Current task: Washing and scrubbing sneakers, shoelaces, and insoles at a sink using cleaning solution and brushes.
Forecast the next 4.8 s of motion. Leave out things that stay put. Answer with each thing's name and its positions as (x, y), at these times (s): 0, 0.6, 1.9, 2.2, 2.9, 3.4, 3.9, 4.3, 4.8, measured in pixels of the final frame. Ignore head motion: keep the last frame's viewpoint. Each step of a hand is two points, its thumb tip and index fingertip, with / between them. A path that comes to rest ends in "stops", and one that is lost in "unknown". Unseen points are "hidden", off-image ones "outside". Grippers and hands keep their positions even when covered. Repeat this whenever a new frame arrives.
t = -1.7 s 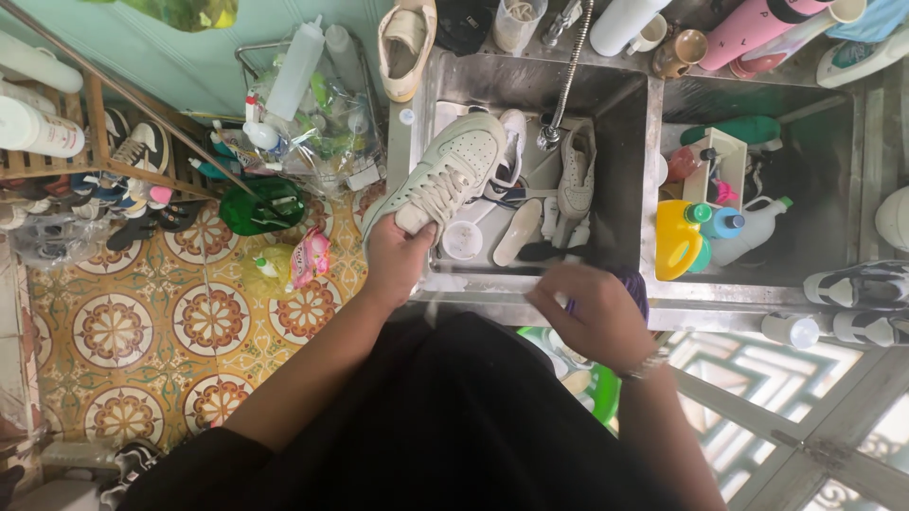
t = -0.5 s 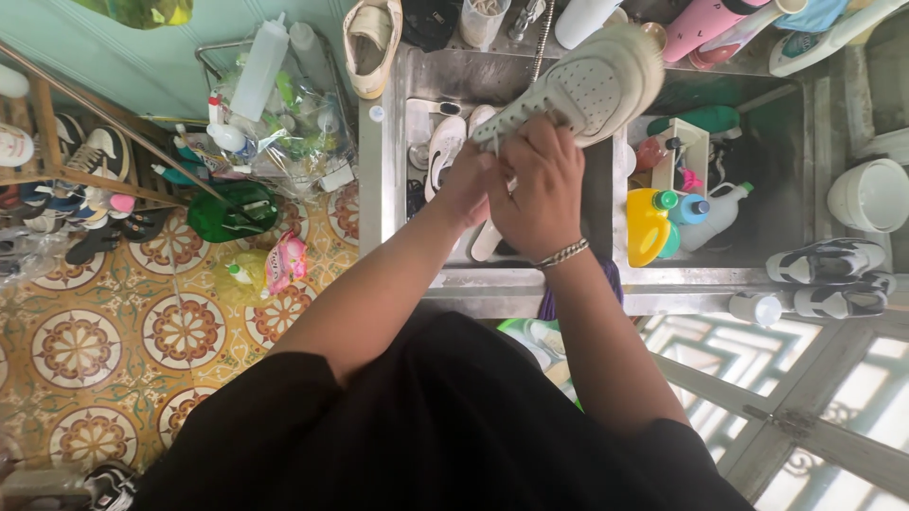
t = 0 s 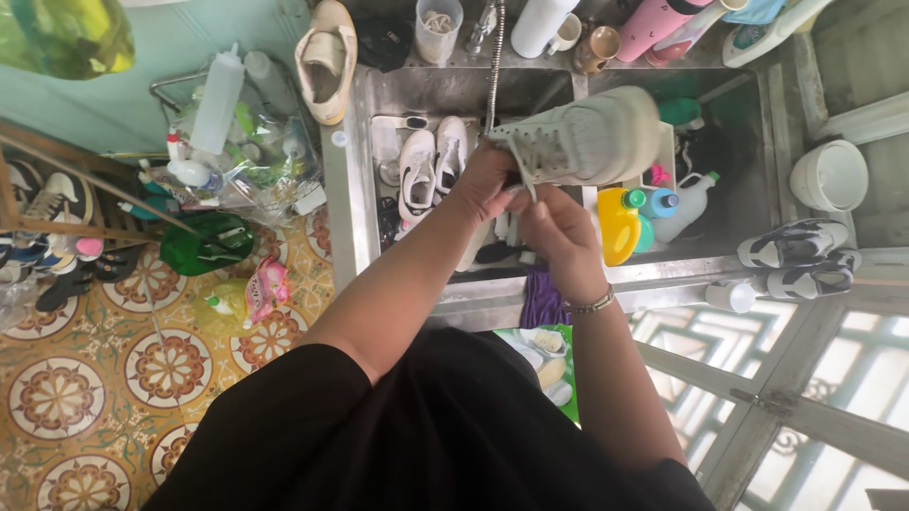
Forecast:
white perforated leather sneaker: (575, 142) (566, 141) (442, 174) (389, 160) (411, 175) (435, 188) (446, 91) (483, 115) (494, 129)
white shoelace: (523, 165) (533, 171) (451, 192) (397, 167) (429, 198) (441, 206) (450, 184) (472, 219) (475, 210)
left hand: (531, 163)/(538, 140) (529, 138)/(549, 124) (446, 229)/(454, 218) (406, 214)/(409, 197) (418, 225)/(424, 206) (440, 230)/(447, 213) (418, 101)/(453, 94) (412, 126)/(491, 112) (464, 132)/(509, 131)
right hand: (540, 207)/(519, 216) (549, 218)/(535, 233) (446, 219)/(451, 212) (427, 232)/(434, 236) (424, 222)/(431, 222) (433, 230)/(448, 224) (465, 217)/(505, 129) (506, 200)/(562, 143) (502, 219)/(555, 177)

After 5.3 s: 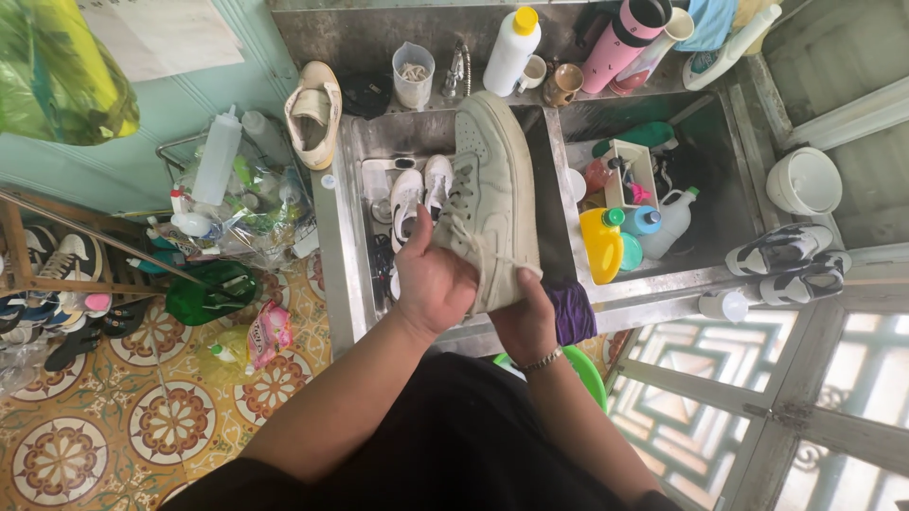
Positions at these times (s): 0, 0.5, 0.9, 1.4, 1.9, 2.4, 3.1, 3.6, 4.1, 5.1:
white perforated leather sneaker: (487, 203) (465, 202) (429, 219) (429, 244) (419, 246) (398, 244) (404, 237) (344, 231) (414, 252) (417, 341)
white shoelace: (469, 238) (455, 227) (428, 242) (420, 266) (403, 265) (429, 288) (399, 261) (457, 272) (422, 267) (420, 344)
left hand: (416, 204)/(481, 195) (454, 270)/(467, 240) (443, 294)/(449, 271) (429, 319)/(435, 294) (423, 310)/(430, 286) (403, 297)/(400, 276) (412, 298)/(416, 272) (363, 293)/(357, 263) (415, 311)/(422, 281) (426, 373)/(432, 357)
right hand: (523, 273)/(497, 253) (484, 268)/(493, 252) (431, 276)/(435, 260) (416, 304)/(429, 296) (412, 296)/(414, 282) (498, 290)/(501, 308) (404, 286)/(407, 281) (545, 271)/(549, 284) (423, 285)/(428, 277) (422, 348)/(430, 342)

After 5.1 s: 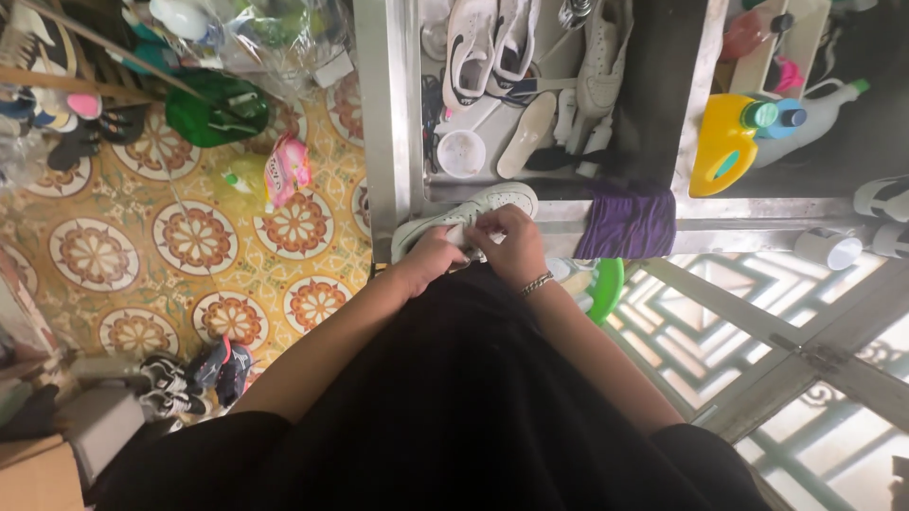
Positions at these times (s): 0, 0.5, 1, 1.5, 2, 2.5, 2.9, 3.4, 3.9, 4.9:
white perforated leather sneaker: (462, 220) (463, 228) (467, 202) (483, 169) (491, 140) (514, 130) (501, 125) (456, 54) (510, 128) (462, 114)
white shoelace: (469, 227) (469, 247) (498, 241) (534, 266) (528, 206) (568, 170) (557, 189) (568, 155) (575, 165) (557, 214)
left hand: (468, 257)/(476, 240) (441, 218)/(468, 230) (462, 213)/(476, 210) (463, 179)/(479, 175) (442, 155)/(475, 148) (470, 175)/(499, 157) (452, 167)/(476, 143) (408, 145)/(412, 92) (466, 182)/(490, 178) (415, 132)/(450, 121)
right hand: (470, 232)/(481, 226) (474, 267)/(479, 255) (516, 261)/(508, 278) (607, 329)/(595, 349) (557, 255)/(560, 226) (552, 184)/(571, 175) (558, 207)/(584, 231) (698, 217)/(677, 218) (575, 179)/(595, 171) (630, 373)/(627, 336)

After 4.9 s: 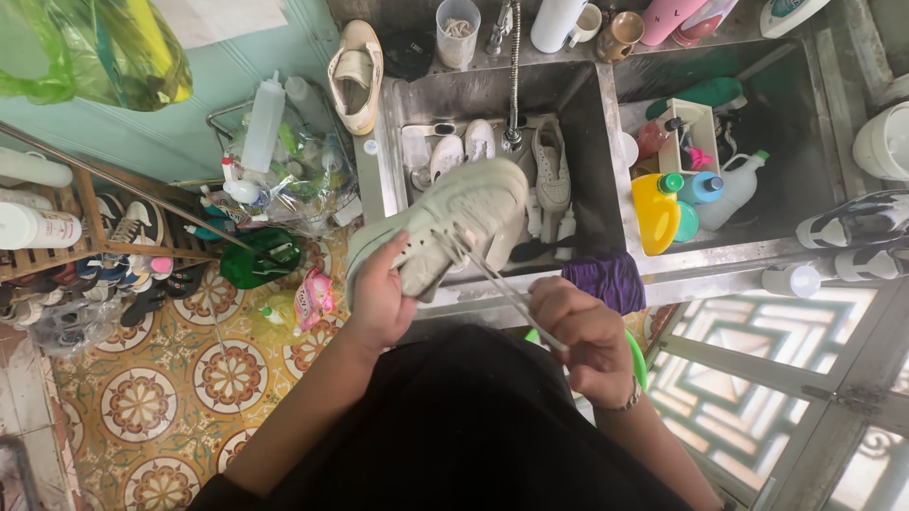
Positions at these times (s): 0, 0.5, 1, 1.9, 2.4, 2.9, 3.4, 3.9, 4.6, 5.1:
white perforated leather sneaker: (436, 227) (441, 243) (430, 246) (428, 228) (419, 229) (470, 250) (436, 260) (414, 268) (386, 296) (373, 292)
white shoelace: (493, 277) (515, 271) (545, 273) (517, 284) (487, 266) (512, 260) (486, 256) (444, 270) (414, 303) (640, 369)
left hand: (403, 243)/(429, 233) (424, 259)/(444, 246) (427, 264)/(450, 262) (398, 243)/(425, 231) (415, 251)/(439, 240) (449, 276)/(474, 257) (439, 282)/(462, 265) (400, 283)/(424, 270) (377, 313)/(405, 310) (353, 279)/(374, 277)
right hand: (564, 384)/(563, 360) (738, 332)/(670, 365) (595, 304)/(602, 290) (595, 349)/(583, 351) (731, 372)/(696, 368) (517, 256)/(526, 248) (485, 262)/(490, 253) (447, 278)/(455, 272) (413, 306)/(423, 308) unknown

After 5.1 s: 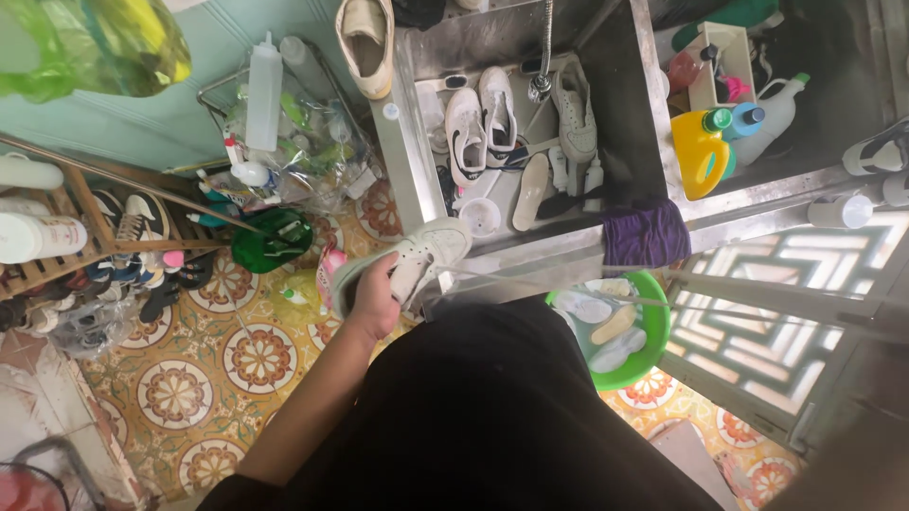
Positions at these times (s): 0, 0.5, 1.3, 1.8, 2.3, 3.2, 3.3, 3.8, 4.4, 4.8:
white perforated leather sneaker: (406, 263) (514, 210) (570, 144) stops
white shoelace: (705, 314) (896, 350) (671, 270) (421, 295) (356, 250) (500, 247) (511, 249) (559, 262) (571, 269) (568, 282)
left hand: (391, 251)/(410, 247) (488, 194)/(507, 194) (679, 253)/(645, 263) (205, 350)/(208, 346) (172, 243)/(164, 255) (533, 249)/(523, 248) (542, 245)/(527, 247) (575, 248)/(548, 257) (568, 270)/(550, 276) (562, 272)/(543, 282)

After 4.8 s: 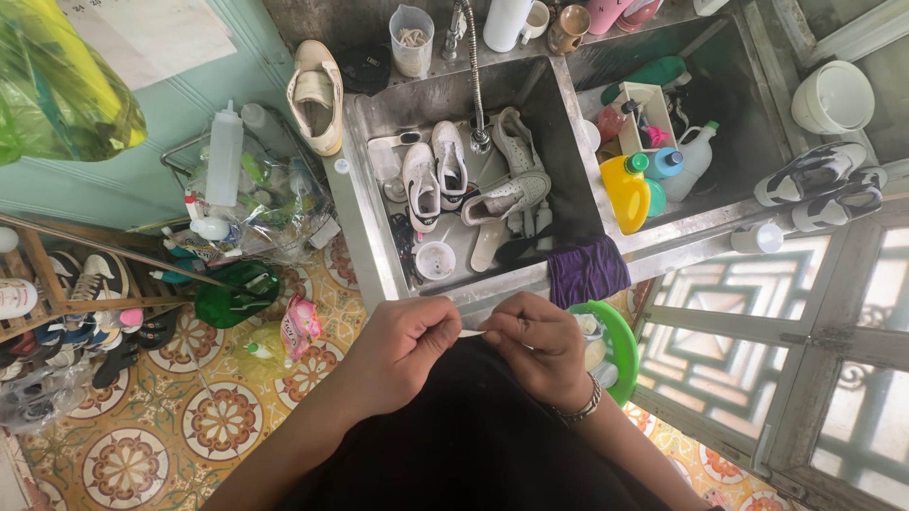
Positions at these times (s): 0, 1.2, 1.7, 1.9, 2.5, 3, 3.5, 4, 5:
white shoelace: (470, 334) (474, 350) (451, 330) (451, 335) (449, 357) (446, 335) (402, 315) (402, 315) (453, 223)
small metal lace tag: hidden hidden (475, 336) (477, 339) (465, 348) (530, 290) (511, 254) (412, 110) hidden
left hand: (459, 325)/(444, 335) (467, 342)/(467, 322) (460, 332)/(458, 328) (465, 341)/(461, 339) (460, 341)/(461, 344) (455, 351)/(461, 328) (393, 333)/(358, 298) (379, 338)/(374, 339) (441, 244)/(442, 232)
right hand: (487, 336)/(484, 326) (482, 332)/(481, 318) (483, 355)/(470, 327) (485, 348)/(480, 333) (479, 353)/(477, 352) (533, 290)/(535, 288) (521, 256)/(519, 254) (419, 109)/(418, 107) (471, 233)/(457, 201)

